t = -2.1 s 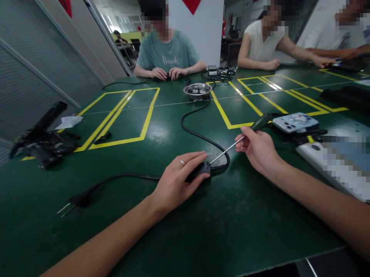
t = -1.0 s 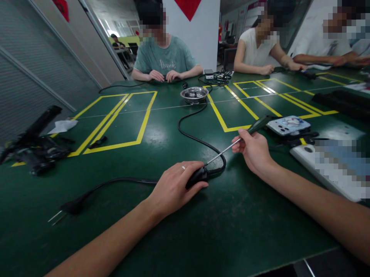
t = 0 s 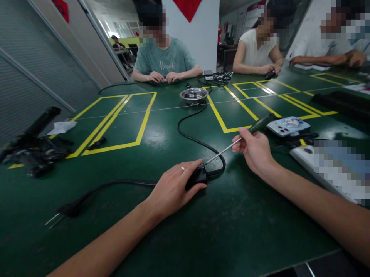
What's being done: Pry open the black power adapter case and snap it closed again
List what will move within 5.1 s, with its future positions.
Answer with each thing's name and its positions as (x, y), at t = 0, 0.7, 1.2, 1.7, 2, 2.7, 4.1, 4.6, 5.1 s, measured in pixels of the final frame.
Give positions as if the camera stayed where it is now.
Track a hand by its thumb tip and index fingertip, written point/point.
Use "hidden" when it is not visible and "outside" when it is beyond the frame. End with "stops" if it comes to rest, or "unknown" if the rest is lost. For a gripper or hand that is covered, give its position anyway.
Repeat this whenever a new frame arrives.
green-handled screwdriver: (242, 138) (242, 138) (242, 139) (241, 140) (242, 140) (240, 139) (241, 129) (243, 131) (251, 133)
left hand: (203, 186)/(203, 162) (203, 186)/(207, 169) (202, 186)/(202, 161) (201, 176)/(206, 171) (196, 169)/(200, 168) (195, 168)/(199, 166) (199, 185)/(203, 171) stops
right hand: (240, 129)/(240, 132) (238, 130)/(240, 133) (237, 130)/(240, 133) (237, 131)/(239, 134) (238, 131)/(239, 134) (238, 129)/(240, 132) (251, 121)/(240, 127) (254, 120)/(243, 127) (269, 116)/(254, 128)

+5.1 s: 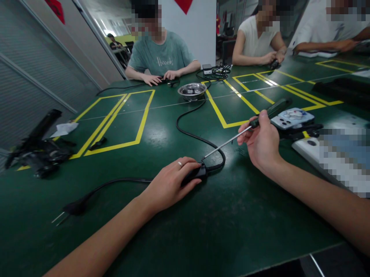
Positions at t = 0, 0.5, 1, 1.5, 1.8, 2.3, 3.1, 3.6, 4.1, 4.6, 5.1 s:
green-handled screwdriver: (250, 127) (248, 129) (247, 129) (249, 128) (251, 127) (250, 127) (247, 123) (284, 111) (277, 112) (235, 134) (230, 139)
left hand: (198, 181)/(202, 167) (198, 181)/(201, 167) (197, 181)/(204, 164) (198, 182)/(201, 169) (198, 181)/(202, 169) (197, 181)/(203, 168) (198, 181)/(204, 167) (193, 181)/(199, 166) (184, 182)/(187, 166) (180, 166)/(186, 169) (180, 167)/(185, 173)
right hand: (268, 108)/(253, 121) (259, 111)/(251, 123) (258, 112)/(249, 123) (262, 110)/(250, 122) (253, 111)/(246, 124) (264, 107)/(248, 113) (266, 100)/(255, 108) (297, 87)/(290, 95) (282, 97)/(281, 99) (248, 116)/(240, 123) (240, 123)/(234, 131)

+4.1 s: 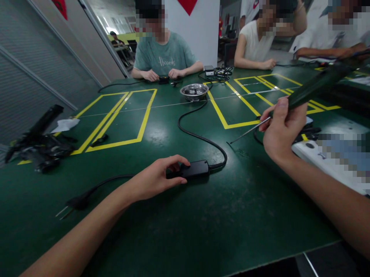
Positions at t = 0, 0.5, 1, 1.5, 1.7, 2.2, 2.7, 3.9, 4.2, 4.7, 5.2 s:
green-handled screwdriver: (277, 114) (237, 135) (231, 139) (230, 139) (231, 139) (233, 137) (234, 136) (233, 138) (231, 141) (231, 139) (240, 134)
left hand: (185, 180)/(189, 165) (182, 164)/(188, 168) (182, 165)/(187, 171) (183, 167)/(186, 174) (183, 167)/(187, 173) (183, 167)/(186, 173) (184, 172)/(186, 175) (183, 170)/(188, 172) stops
right hand: (283, 100)/(282, 102) (250, 118)/(242, 124) (242, 123)/(236, 131) (240, 125)/(234, 132) (241, 123)/(235, 132) (243, 121)/(237, 130) (244, 120)/(239, 129) (240, 128)/(238, 129) (235, 130)/(234, 135) (236, 131)/(236, 124) (243, 119)/(240, 123)

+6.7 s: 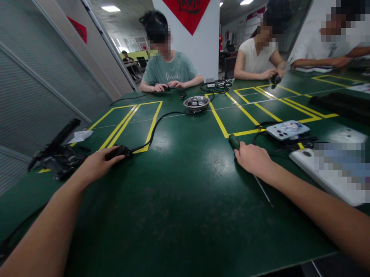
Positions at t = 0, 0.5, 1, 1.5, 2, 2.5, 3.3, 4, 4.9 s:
green-handled screwdriver: (248, 164) (250, 157) stops
black adapter top cover: (117, 152) (192, 168) (214, 154) (237, 143) (229, 126) (224, 139) stops
black adapter bottom shell: (119, 158) (123, 160) (123, 160) (123, 160) (123, 160) (123, 160) (204, 168) (200, 184) (200, 185)
adapter circuit board with black power cord: (118, 155) (122, 156) (122, 156) (120, 158) (119, 154) (100, 152) (144, 149) (197, 180) (199, 181)
left hand: (125, 154)/(121, 148) (193, 176)/(194, 155) (162, 158)/(162, 148) (117, 164)/(115, 159) (119, 159)/(113, 154) (103, 158)/(91, 151) (149, 152)/(146, 146) (197, 190)/(195, 176) (197, 192)/(201, 175)
right hand: (237, 150)/(242, 150) (205, 181)/(200, 158) (219, 155)/(216, 146) (244, 135)/(236, 135) (229, 125)/(224, 124) (150, 160)/(150, 150) (209, 178)/(207, 174) (213, 177)/(205, 172) (214, 179)/(207, 174)

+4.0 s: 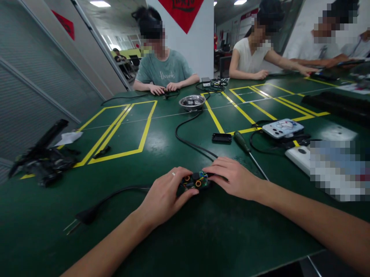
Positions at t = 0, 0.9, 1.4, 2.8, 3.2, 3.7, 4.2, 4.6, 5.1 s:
black adapter top cover: (222, 138) (222, 138) (222, 138) (222, 139) (221, 144) (227, 137) (200, 179) (192, 182) (200, 181)
black adapter bottom shell: (198, 185) (198, 186) (198, 189) (198, 190) (199, 191) (197, 190) (197, 190) (193, 189) (205, 188)
left hand: (195, 191)/(193, 177) (195, 193)/(198, 176) (194, 193)/(200, 181) (194, 194)/(199, 177) (194, 194)/(198, 179) (193, 196)/(195, 178) (181, 188)/(181, 190) (180, 192)/(183, 183) (205, 192)/(209, 168)
right hand: (210, 178)/(202, 172) (212, 179)/(205, 175) (214, 179)/(207, 180) (224, 150)/(226, 142) (224, 149)/(223, 140) (232, 136)/(226, 129) (200, 189)/(195, 173) (195, 194)/(192, 174) (237, 149)/(244, 147)

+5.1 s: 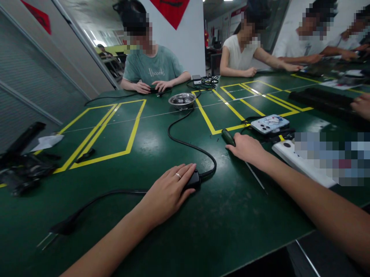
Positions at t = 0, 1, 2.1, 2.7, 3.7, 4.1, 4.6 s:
green-handled screwdriver: (239, 153) (248, 119) (234, 135) (232, 137) (232, 137) stops
left hand: (195, 190)/(198, 166) (189, 190)/(199, 178) (190, 189)/(196, 175) (190, 189)/(195, 175) (189, 188)/(197, 169) (191, 188)/(197, 173) (190, 189)/(195, 176)
right hand: (227, 146)/(235, 143) (248, 113)/(251, 115) (237, 126)/(238, 128) (235, 128)/(235, 131) (234, 129)/(235, 131) (237, 127)/(239, 129) (237, 122)/(233, 127)

